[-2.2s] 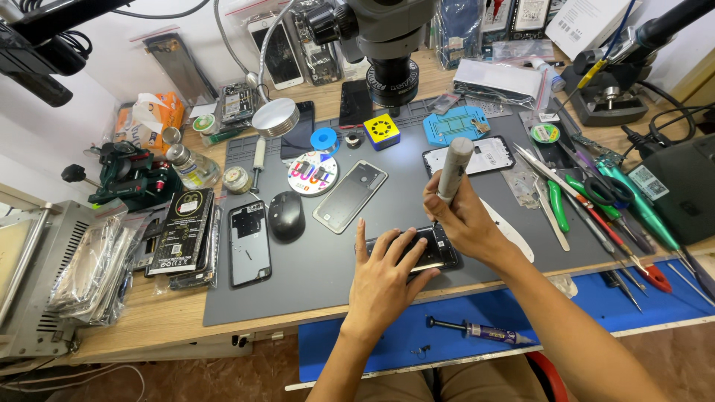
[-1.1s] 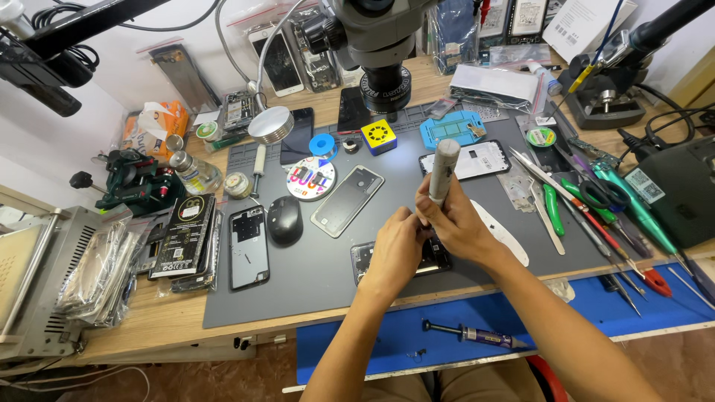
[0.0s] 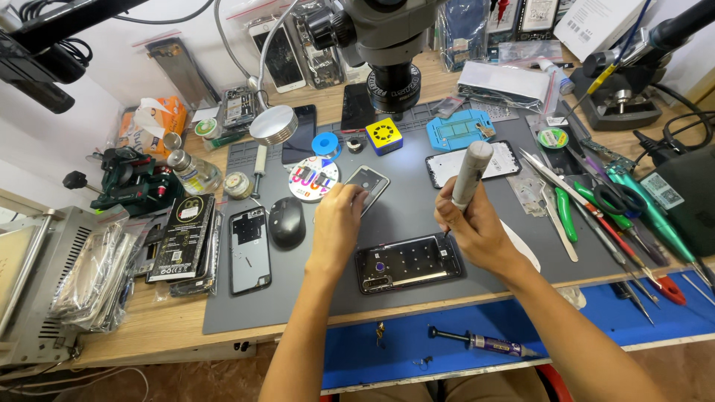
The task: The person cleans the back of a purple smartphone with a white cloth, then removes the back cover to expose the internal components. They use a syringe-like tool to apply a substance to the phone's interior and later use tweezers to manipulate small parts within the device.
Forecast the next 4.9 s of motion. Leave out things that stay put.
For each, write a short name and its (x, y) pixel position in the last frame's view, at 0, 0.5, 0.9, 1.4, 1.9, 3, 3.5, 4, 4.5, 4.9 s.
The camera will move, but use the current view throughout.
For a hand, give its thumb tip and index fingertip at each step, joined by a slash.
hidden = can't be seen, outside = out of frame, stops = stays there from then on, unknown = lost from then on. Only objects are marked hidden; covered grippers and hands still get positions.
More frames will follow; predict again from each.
grey electric screwdriver: (466, 186) (466, 187) (469, 186) (488, 193) (474, 202) (468, 199) (489, 190) (486, 199) (481, 208) (482, 207)
left hand: (367, 197)/(365, 195) (440, 250)/(437, 239) (441, 249)/(438, 238) (446, 237)/(437, 235) (448, 248)/(434, 235) (360, 207)/(360, 202) (449, 256)/(446, 248) (447, 258)/(439, 246) (351, 207)/(350, 202) (432, 256)/(434, 245)
right hand: (441, 202)/(440, 195) (440, 204)/(439, 196) (444, 201)/(442, 194) (461, 207)/(458, 198) (447, 218)/(447, 208) (445, 218)/(444, 210) (459, 209)/(456, 201) (457, 221)/(455, 214) (453, 227)/(451, 224) (454, 226)/(452, 223)

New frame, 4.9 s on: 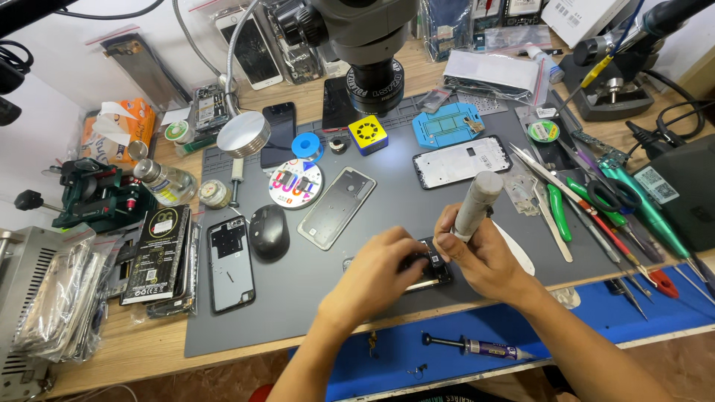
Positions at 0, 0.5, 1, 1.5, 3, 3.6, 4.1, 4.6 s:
grey electric screwdriver: (471, 212) (473, 213) (498, 211) (486, 228) (474, 240) (473, 241) (526, 217) (534, 213)
left hand: (420, 262)/(423, 250) (444, 271)/(434, 265) (444, 265)/(440, 261) (346, 205)/(342, 203) (446, 281)/(449, 263) (445, 281)/(449, 263) (453, 278)/(449, 275) (447, 270)/(443, 267)
right hand: (442, 234)/(440, 230) (444, 235)/(441, 231) (462, 233)/(459, 226) (455, 250)/(452, 244) (449, 259)/(448, 255) (451, 261)/(447, 255) (490, 235)/(488, 227) (508, 226)/(496, 215)

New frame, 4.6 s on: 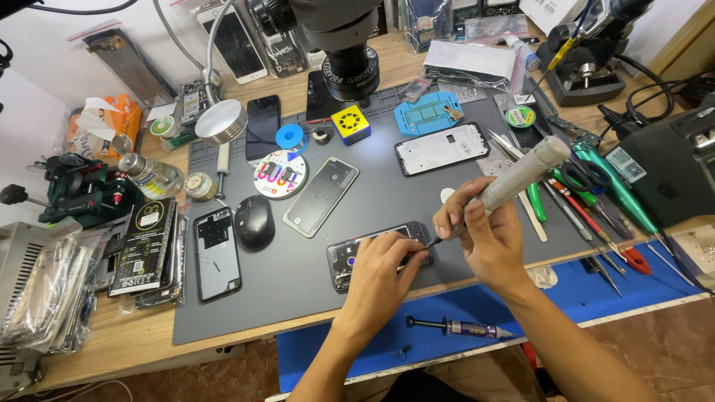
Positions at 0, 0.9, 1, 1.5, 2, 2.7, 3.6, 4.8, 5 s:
grey electric screwdriver: (499, 191) (440, 225) (438, 225) (438, 229) (439, 231) (491, 207) (480, 220) (467, 197) (441, 187)
left hand: (424, 252)/(420, 250) (345, 216)/(345, 216) (387, 252)/(387, 244) (415, 267)/(410, 261) (418, 263)/(414, 260) (424, 261)/(419, 261) (358, 219)/(355, 219) (414, 268)/(414, 261) (414, 269)/(414, 261)
right hand: (475, 205)/(465, 195) (412, 245)/(410, 236) (414, 245)/(411, 238) (414, 248)/(412, 243) (415, 249)/(412, 242) (458, 221)/(456, 212) (454, 229)/(455, 216) (435, 215)/(437, 199) (415, 206)/(416, 191)

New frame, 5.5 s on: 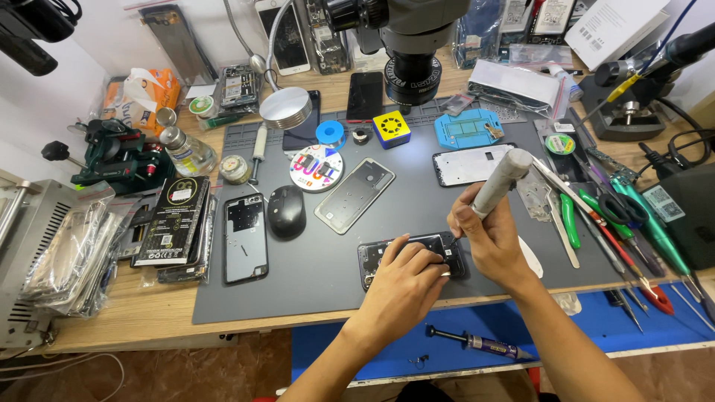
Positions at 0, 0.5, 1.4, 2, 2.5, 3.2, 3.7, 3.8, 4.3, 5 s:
grey electric screwdriver: (492, 193) (494, 196) (506, 190) (486, 196) (483, 196) (486, 197) (474, 203) (471, 204) (474, 198) (495, 203)
left hand: (447, 276)/(445, 270) (445, 270)/(442, 272) (437, 255)/(434, 242) (438, 260)/(434, 254) (433, 263)/(432, 256) (435, 264)/(433, 252) (440, 250)/(435, 246) (440, 244)/(435, 246) (442, 244)/(435, 243) (443, 238)/(436, 235)
right hand: (462, 208)/(463, 201) (462, 210)/(465, 205) (470, 206)/(471, 200) (455, 210)/(458, 202) (452, 212)/(454, 203) (452, 212)/(456, 203) (447, 215)/(448, 211) (445, 216)/(446, 214) (448, 213)/(448, 205) (463, 217)/(462, 208)

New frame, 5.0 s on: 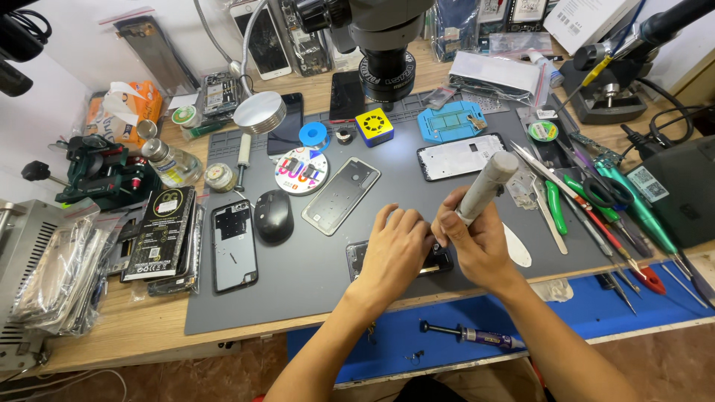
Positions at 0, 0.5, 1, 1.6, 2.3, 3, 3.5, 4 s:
grey electric screwdriver: (477, 197) (466, 204) (468, 202) (492, 188) (506, 186) (496, 192) (493, 194) (525, 189)
left hand: (431, 234)/(423, 231) (354, 207)/(350, 204) (420, 251)/(420, 242) (436, 252)/(430, 250) (436, 256)/(427, 247) (419, 234)/(413, 227) (427, 237)/(428, 233) (437, 249)/(439, 248)
right hand: (446, 213)/(445, 203) (437, 220)/(436, 212) (438, 219)/(437, 210) (462, 204)/(458, 195) (474, 196)/(471, 186) (464, 207)/(460, 196) (462, 208)/(459, 196) (492, 197)/(490, 186)

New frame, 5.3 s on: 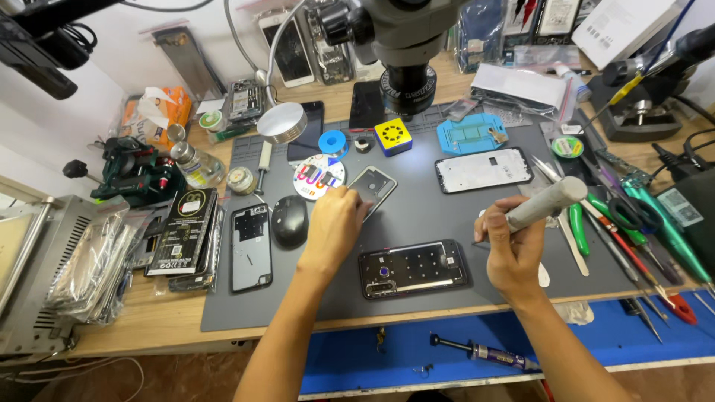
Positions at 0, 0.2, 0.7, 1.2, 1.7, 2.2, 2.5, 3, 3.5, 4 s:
grey electric screwdriver: (531, 210) (531, 205) (533, 206) (531, 207) (495, 203) (494, 203) (495, 203) (497, 200) (544, 194) (525, 198)
left hand: (370, 205)/(357, 207) (370, 203)/(358, 201) (453, 244)/(455, 243) (449, 246)/(452, 245) (451, 276)/(453, 261) (453, 278)/(453, 262) (452, 278)/(454, 261) (452, 278)/(454, 261) (454, 249)/(450, 244) (452, 245)/(449, 248)
right hand: (498, 211)/(500, 202) (497, 208)/(499, 198) (497, 210)/(499, 200) (495, 209)/(496, 198) (465, 212)/(466, 200) (463, 214)/(463, 201) (462, 214)/(463, 201) (465, 212)/(466, 199) (508, 200)/(508, 189) (495, 207)/(494, 194)

